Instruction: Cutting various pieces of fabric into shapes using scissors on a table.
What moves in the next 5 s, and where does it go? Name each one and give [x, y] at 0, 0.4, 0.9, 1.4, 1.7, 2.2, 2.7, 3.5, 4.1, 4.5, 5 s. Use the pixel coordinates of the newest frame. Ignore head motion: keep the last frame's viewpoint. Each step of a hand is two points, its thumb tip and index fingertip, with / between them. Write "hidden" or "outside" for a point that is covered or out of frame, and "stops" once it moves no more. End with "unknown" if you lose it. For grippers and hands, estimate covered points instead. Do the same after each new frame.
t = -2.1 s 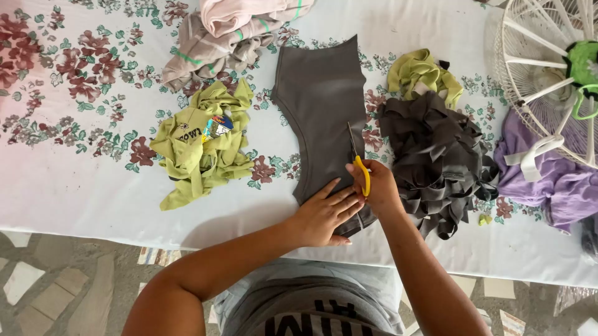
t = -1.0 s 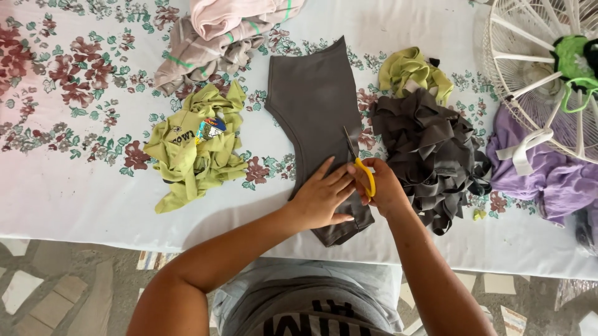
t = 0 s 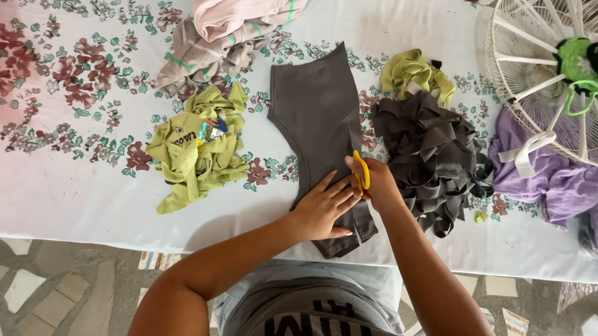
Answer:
yellow-handled scissors: [357, 157] [357, 154] [358, 155] [359, 158] [358, 157] [355, 150] [355, 147] [356, 145] [353, 140] [350, 133] [348, 126]
dark gray fabric piece: [322, 142] [322, 145] [324, 151] [324, 156] [321, 156] [320, 157] [321, 158] [322, 161] stops
left hand: [349, 233]/[360, 194] [349, 238]/[361, 197] [346, 245]/[362, 204] [348, 251]/[362, 211] [351, 215]/[356, 178] [348, 222]/[358, 183] [350, 224]/[361, 184] [352, 218]/[362, 185] [349, 205]/[355, 172] stops
right hand: [347, 160]/[351, 168] [348, 158]/[352, 163] [348, 161]/[354, 165] [349, 164]/[355, 168] [349, 162]/[356, 163] [345, 155]/[353, 158] [343, 153]/[354, 156] [346, 151]/[357, 153] [343, 143]/[350, 145] [340, 137]/[348, 140] [337, 131]/[347, 133]

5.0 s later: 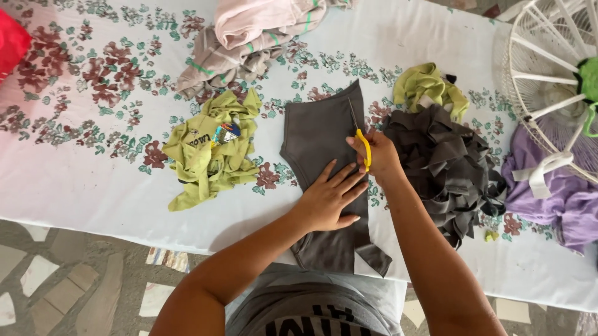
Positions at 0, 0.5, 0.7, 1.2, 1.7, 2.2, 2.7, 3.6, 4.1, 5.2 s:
yellow-handled scissors: [360, 134] [358, 125] [358, 124] [356, 109] [355, 103] [372, 91] [418, 165] [460, 167] [370, 210] [368, 228]
dark gray fabric piece: [329, 171] [328, 171] [328, 170] [328, 172] [327, 172] [327, 174] [328, 178] [324, 152] [329, 123] [326, 122]
dark gray fabric strip: hidden hidden hidden hidden [361, 185] [361, 185] [370, 176] [448, 155] hidden hidden
left hand: [356, 217]/[367, 183] [356, 217]/[366, 183] [355, 218]/[366, 185] [356, 218]/[368, 184] [355, 218]/[367, 185] [360, 221]/[367, 186] [375, 178]/[373, 178] [352, 146]/[335, 116] [355, 180]/[352, 145] [341, 214]/[342, 207]
right hand: [348, 139]/[359, 142] [347, 127]/[356, 131] [348, 127]/[359, 129] [348, 107]/[355, 118] [349, 102]/[355, 113] [362, 91]/[367, 99] [394, 183]/[412, 156] [452, 167]/[466, 148] [371, 222]/[373, 210] [368, 236]/[366, 227]

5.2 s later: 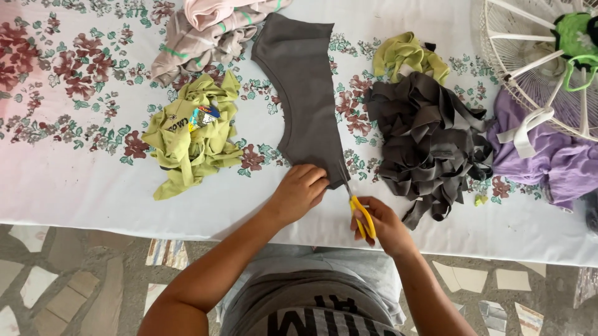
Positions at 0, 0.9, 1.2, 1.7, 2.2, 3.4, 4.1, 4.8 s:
yellow-handled scissors: [355, 203] [347, 207] [347, 209] [348, 207] [345, 203] [341, 194] [349, 192] [347, 194]
left hand: [327, 189]/[327, 183] [329, 184]/[328, 180] [325, 178]/[344, 170] [325, 185]/[345, 174] [325, 186]/[345, 174] [323, 185]/[345, 172] [333, 221]/[341, 186] [342, 222]/[340, 186]
right hand: [355, 210]/[353, 202] [346, 215]/[346, 209] [346, 219]/[348, 211] [343, 216]/[349, 209] [336, 211]/[341, 208] [328, 197]/[338, 197] [341, 199]/[350, 195] [340, 202]/[347, 199]

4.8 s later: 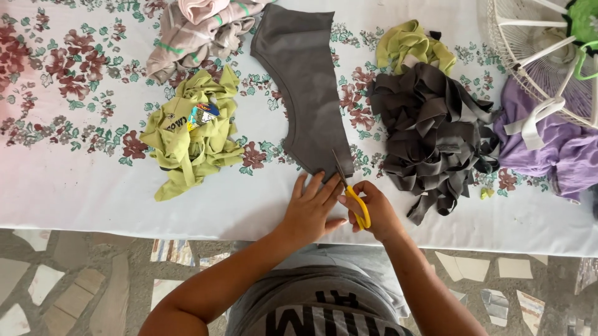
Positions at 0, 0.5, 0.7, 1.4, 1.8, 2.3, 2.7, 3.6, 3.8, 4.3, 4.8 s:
yellow-handled scissors: [349, 190] [349, 185] [348, 182] [354, 186] [353, 182] [352, 180] [352, 170] [353, 154] [350, 150] stops
dark gray fabric piece: [308, 91] [309, 93] [307, 93] [309, 94] [311, 96] [311, 98] [312, 99] [315, 100] stops
left hand: [345, 219]/[343, 184] [345, 225]/[343, 186] [345, 224]/[342, 188] [340, 226]/[346, 190] [344, 229]/[346, 189] [344, 240]/[350, 194] [342, 241]/[351, 193] [341, 245]/[353, 195] [343, 246]/[355, 196] [348, 210]/[352, 165] [344, 221]/[349, 176]
right hand: [342, 199]/[350, 195] [340, 190]/[350, 186] [340, 188]/[351, 185] [348, 195]/[359, 191] [345, 190]/[355, 185] [345, 186]/[355, 182] [344, 174]/[356, 173] [344, 158]/[359, 158] [341, 155]/[357, 155] [344, 156]/[357, 153] [340, 149]/[352, 149]

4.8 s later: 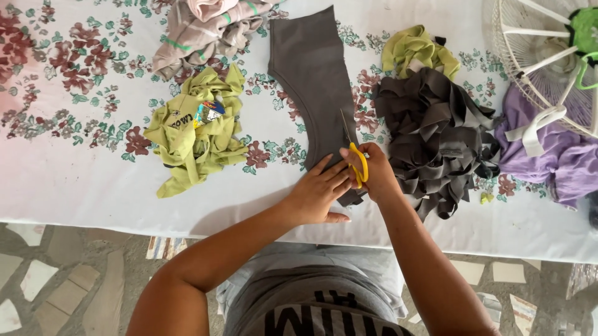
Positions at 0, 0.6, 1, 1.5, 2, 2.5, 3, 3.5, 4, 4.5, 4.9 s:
yellow-handled scissors: [353, 149] [355, 144] [356, 140] [354, 135] [355, 140] [353, 139] [352, 134] [354, 133] [352, 135] stops
dark gray fabric piece: [320, 105] [321, 107] [322, 108] [323, 112] [322, 116] [322, 122] [322, 126] [323, 135] [322, 135] [320, 143] [320, 147]
left hand: [347, 222]/[353, 178] [347, 229]/[357, 184] [348, 233]/[360, 187] [348, 242]/[360, 195] [353, 204]/[358, 171] [353, 207]/[354, 167] [352, 213]/[356, 170] [352, 225]/[359, 180] [352, 192]/[350, 156] [352, 202]/[350, 164] [352, 208]/[356, 166]
right hand: [345, 151]/[357, 151] [345, 147]/[358, 148] [345, 143]/[360, 144] [344, 138]/[356, 140] [347, 146]/[361, 144] [343, 143]/[357, 143] [340, 135]/[354, 137] [343, 139]/[358, 137] [344, 142]/[357, 140] [337, 140]/[350, 139] [340, 139]/[353, 136]

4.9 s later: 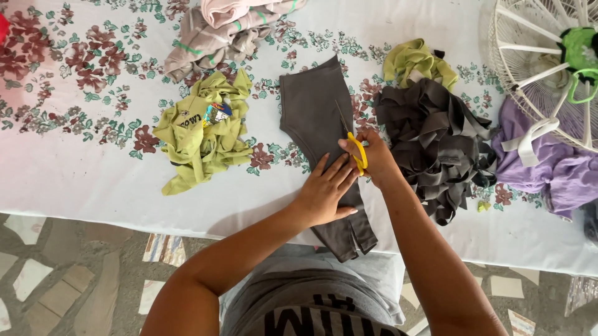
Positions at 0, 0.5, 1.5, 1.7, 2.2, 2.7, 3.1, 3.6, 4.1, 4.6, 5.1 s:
yellow-handled scissors: [351, 137] [359, 152] [353, 142] [355, 142] [353, 138] [355, 135] [353, 128] [347, 119] [345, 105] [343, 98] [353, 84]
dark gray fabric piece: [323, 150] [326, 159] [326, 157] [326, 158] [326, 163] [325, 161] [327, 161] [325, 161] [325, 160] [325, 158] [328, 156]
left hand: [353, 211]/[357, 170] [337, 157]/[341, 140] [354, 215]/[360, 176] [355, 219]/[362, 177] [353, 228]/[363, 187] [356, 190]/[355, 156] [356, 196]/[357, 160] stops
right hand: [342, 143]/[355, 142] [350, 158]/[362, 156] [343, 148]/[357, 147] [345, 149]/[359, 147] [343, 143]/[357, 142] [346, 142]/[360, 140] [342, 132]/[356, 131] [338, 125]/[352, 124] [336, 111]/[349, 109] [335, 99]/[343, 108] [343, 83]/[350, 90]

